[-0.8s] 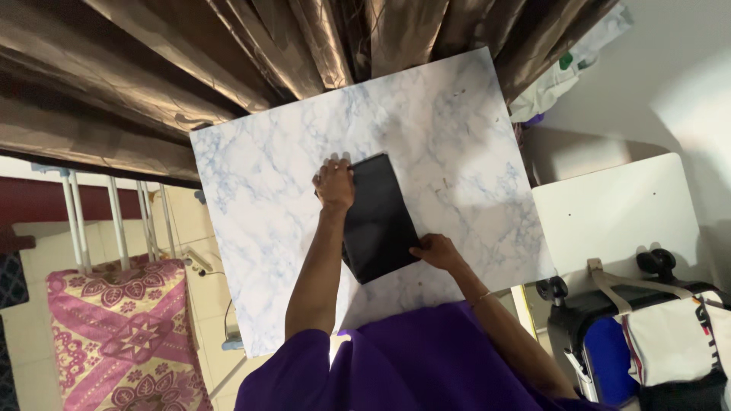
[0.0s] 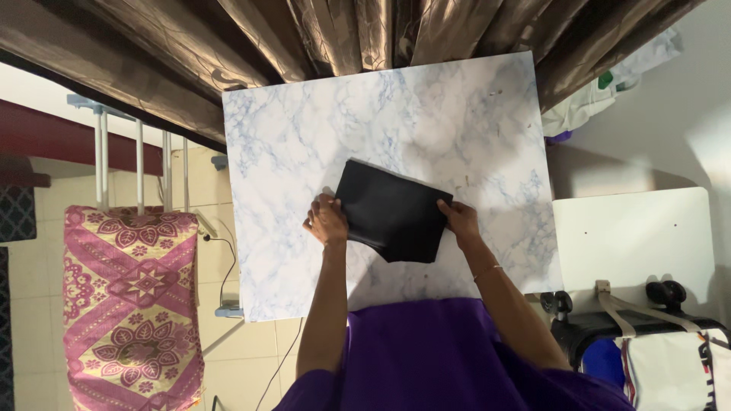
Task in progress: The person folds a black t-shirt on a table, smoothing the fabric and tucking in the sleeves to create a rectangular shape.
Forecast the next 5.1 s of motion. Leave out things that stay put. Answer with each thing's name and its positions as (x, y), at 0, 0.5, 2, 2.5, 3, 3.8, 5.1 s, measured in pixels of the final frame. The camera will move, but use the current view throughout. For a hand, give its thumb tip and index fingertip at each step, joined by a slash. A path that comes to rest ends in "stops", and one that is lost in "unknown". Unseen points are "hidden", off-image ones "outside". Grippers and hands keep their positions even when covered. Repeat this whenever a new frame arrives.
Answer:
left hand: (337, 201)/(332, 200) (342, 189)/(332, 175) (343, 245)/(335, 247) (343, 246)/(339, 248) (345, 248)/(347, 253) (346, 255)/(332, 253) (367, 205)/(358, 181)
right hand: (439, 202)/(440, 207) (435, 185)/(441, 187) (443, 231)/(455, 230) (442, 233)/(443, 235) (448, 237)/(447, 241) (444, 243)/(457, 247) (414, 196)/(422, 172)

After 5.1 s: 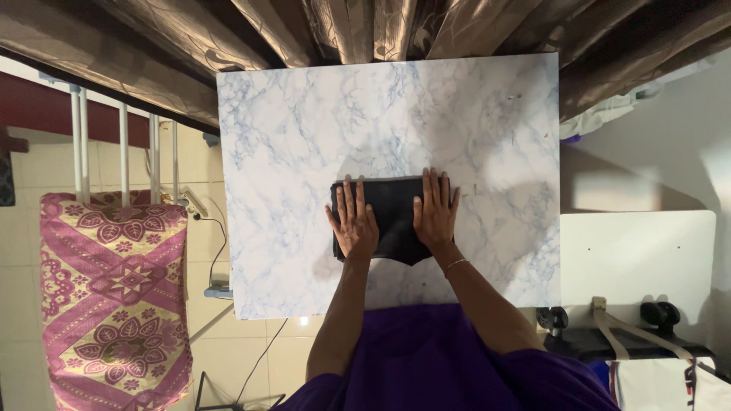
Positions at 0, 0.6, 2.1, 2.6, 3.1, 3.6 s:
folded black t-shirt: (393, 219) (390, 219) (389, 219) (390, 227) (385, 242) (371, 252)
left hand: (366, 205)/(358, 180) (384, 212)/(375, 187) (340, 192)/(327, 185) (343, 211)/(335, 213) (330, 230)/(329, 232) (318, 242)/(315, 239)
right hand: (417, 198)/(427, 172) (395, 215)/(398, 188) (441, 190)/(441, 194) (439, 216)/(437, 216) (435, 227)/(432, 224) (428, 242)/(424, 238)

